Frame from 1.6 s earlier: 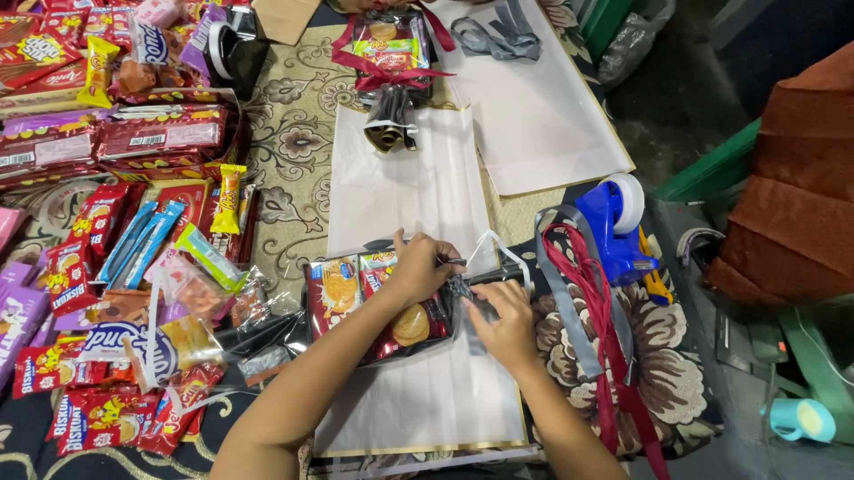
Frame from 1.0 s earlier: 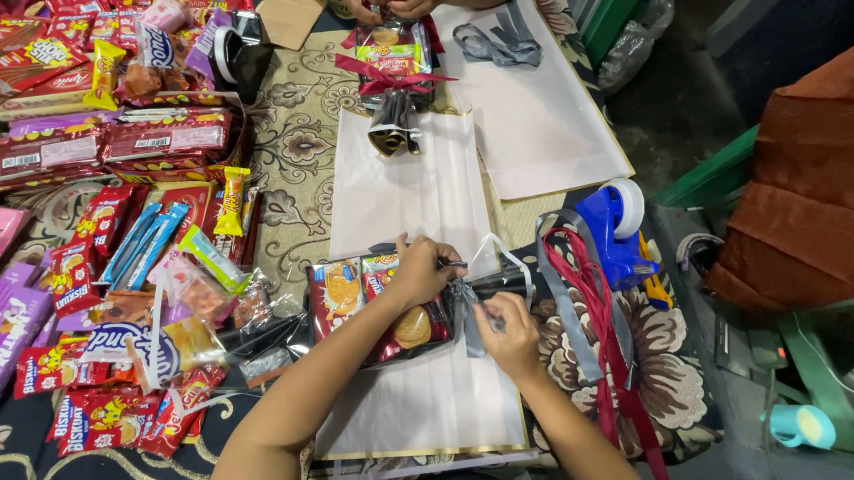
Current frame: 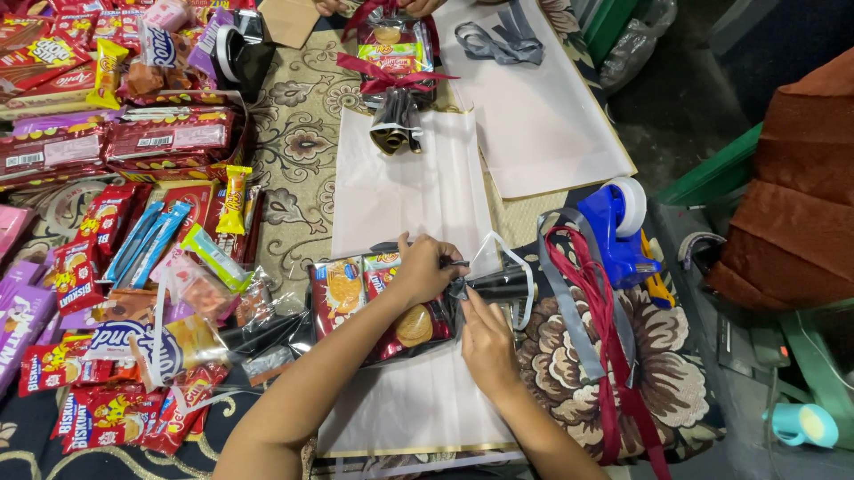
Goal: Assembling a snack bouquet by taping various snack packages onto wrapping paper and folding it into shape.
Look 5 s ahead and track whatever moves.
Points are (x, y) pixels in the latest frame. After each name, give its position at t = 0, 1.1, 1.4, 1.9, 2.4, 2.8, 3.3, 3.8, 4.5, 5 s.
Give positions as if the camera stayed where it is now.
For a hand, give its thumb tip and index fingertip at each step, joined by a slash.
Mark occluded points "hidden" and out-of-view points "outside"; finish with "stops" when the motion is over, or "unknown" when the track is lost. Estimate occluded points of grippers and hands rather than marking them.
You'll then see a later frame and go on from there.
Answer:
left hand: (466, 272)/(460, 268) (443, 264)/(460, 282) (455, 281)/(463, 277) (459, 314)/(446, 308) (447, 310)/(442, 306) (433, 296)/(427, 296) (460, 306)/(458, 294) (468, 300)/(466, 299) (459, 294)/(461, 292) (458, 292)/(459, 290)
right hand: (474, 317)/(461, 302) (477, 330)/(477, 325) (468, 331)/(476, 315) (456, 335)/(451, 321) (470, 307)/(488, 288) (475, 292)/(474, 284) (474, 291)/(472, 281) (479, 285)/(474, 275) stops

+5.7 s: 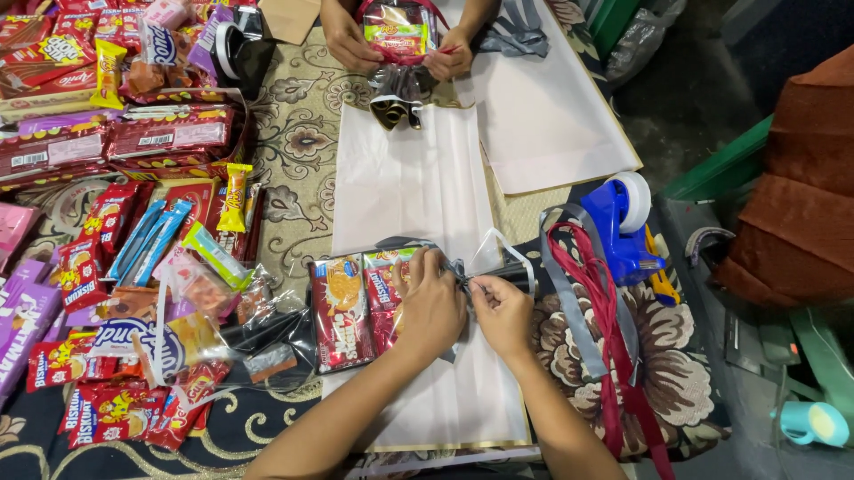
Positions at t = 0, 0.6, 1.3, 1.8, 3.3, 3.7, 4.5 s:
left hand: (456, 290)/(451, 288) (441, 288)/(429, 291) (442, 297)/(444, 295) (442, 276)/(441, 272) (475, 266)/(468, 266) (473, 269)/(465, 266) (460, 226)/(460, 238)
right hand: (475, 287)/(473, 281) (472, 292)/(459, 285) (465, 309)/(482, 283) (458, 314)/(477, 296) (472, 303)/(469, 304) (464, 304)/(458, 311) (464, 322)/(464, 324)

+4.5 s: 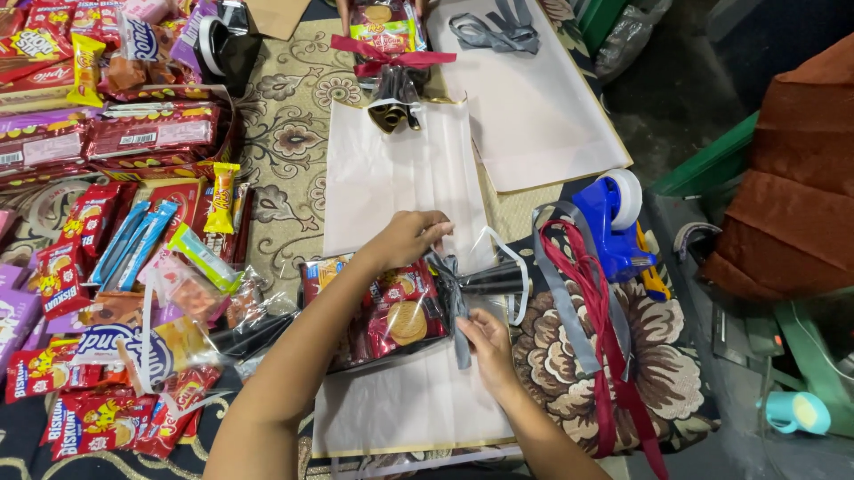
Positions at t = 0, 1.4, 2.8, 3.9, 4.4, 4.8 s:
left hand: (453, 224)/(453, 237) (443, 273)/(443, 262) (446, 267)/(448, 262) (456, 267)/(457, 262) (449, 267)/(456, 247) (453, 299)/(463, 290)
right hand: (457, 321)/(458, 323) (460, 263)/(458, 254) (424, 315)/(431, 309) (458, 326)/(470, 298) (457, 318)/(461, 306) (478, 298)/(477, 291)

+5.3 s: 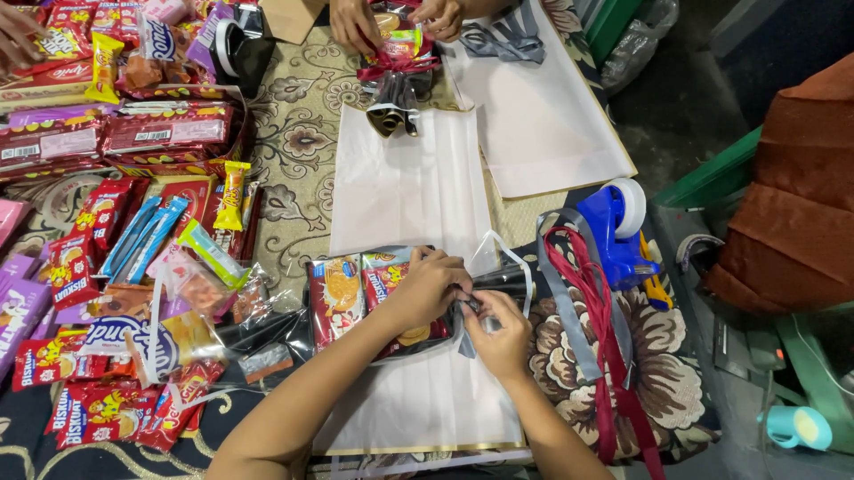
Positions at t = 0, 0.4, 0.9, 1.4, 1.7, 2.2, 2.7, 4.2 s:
left hand: (460, 297)/(463, 295) (460, 297)/(457, 290) (451, 263)/(452, 250) (459, 266)/(457, 263) (459, 267)/(457, 264) (456, 272)/(457, 254) (459, 310)/(448, 308) (458, 270)/(450, 265)
right hand: (465, 305)/(475, 294) (484, 303)/(473, 299) (467, 303)/(462, 309) (468, 323)/(473, 330) (462, 315)/(470, 311) (465, 323)/(469, 307) (472, 311)/(471, 303) (464, 310)/(471, 304)

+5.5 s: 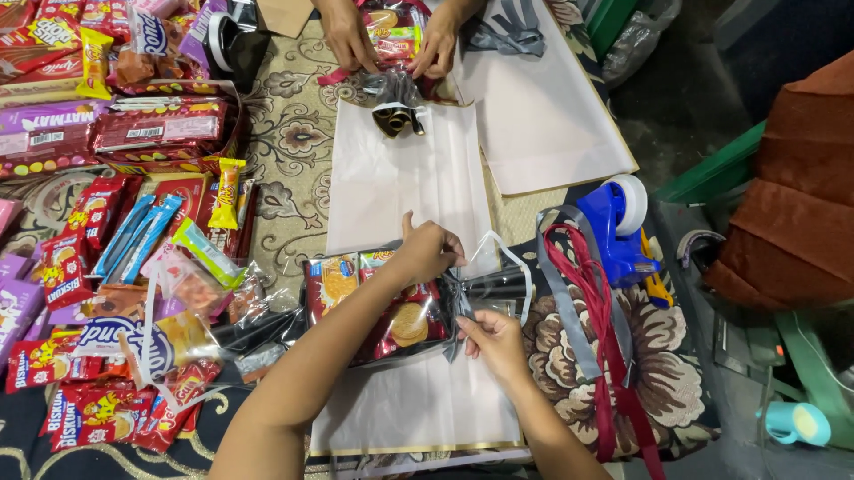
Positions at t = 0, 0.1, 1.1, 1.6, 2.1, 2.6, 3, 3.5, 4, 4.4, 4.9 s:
left hand: (465, 262)/(464, 263) (461, 247)/(459, 254) (444, 302)/(440, 299) (466, 335)/(450, 320) (454, 332)/(449, 329) (448, 335)/(439, 347) (444, 330)/(440, 329) (442, 325)/(444, 312) (425, 316)/(432, 317) (447, 365)/(448, 366) (455, 384)/(456, 367)
right hand: (461, 320)/(459, 321) (460, 327)/(462, 326) (454, 344)/(461, 327) (456, 356)/(447, 346) (466, 327)/(469, 304) (466, 300)/(461, 295) (464, 302)/(455, 296) (461, 299)/(460, 297) (463, 311)/(456, 310) (472, 330)/(461, 326) (461, 333)/(476, 326)

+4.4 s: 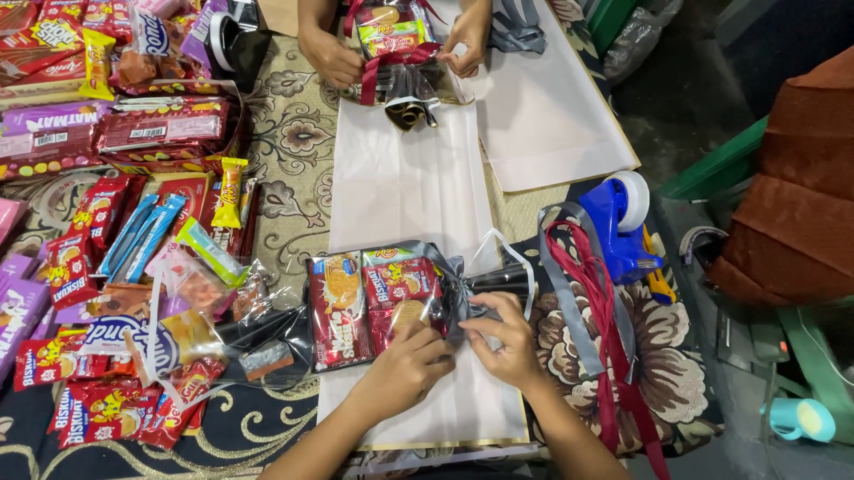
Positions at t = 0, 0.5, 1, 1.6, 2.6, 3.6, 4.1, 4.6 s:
cellophane-wrapped biscuit snack bouquet: (380, 304) (380, 304) (380, 304) (380, 304) (380, 304) (383, 305) (391, 283) (430, 201)
grey satin ribbon bow: (458, 287) (458, 289) (454, 292) (456, 287) (454, 285) (454, 270) stops
left hand: (448, 362)/(449, 364) (456, 381)/(457, 364) (435, 268)/(438, 259) (457, 261)/(460, 257) (462, 259)/(460, 259) (380, 234)/(356, 265) (389, 217)/(364, 250) (403, 180)/(394, 202)
right hand: (473, 327)/(462, 323) (461, 330)/(476, 323) (477, 329)/(490, 305) (457, 326)/(481, 299) (472, 317)/(463, 311) (410, 374)/(404, 362) (417, 338)/(419, 328) (473, 214)/(478, 187)

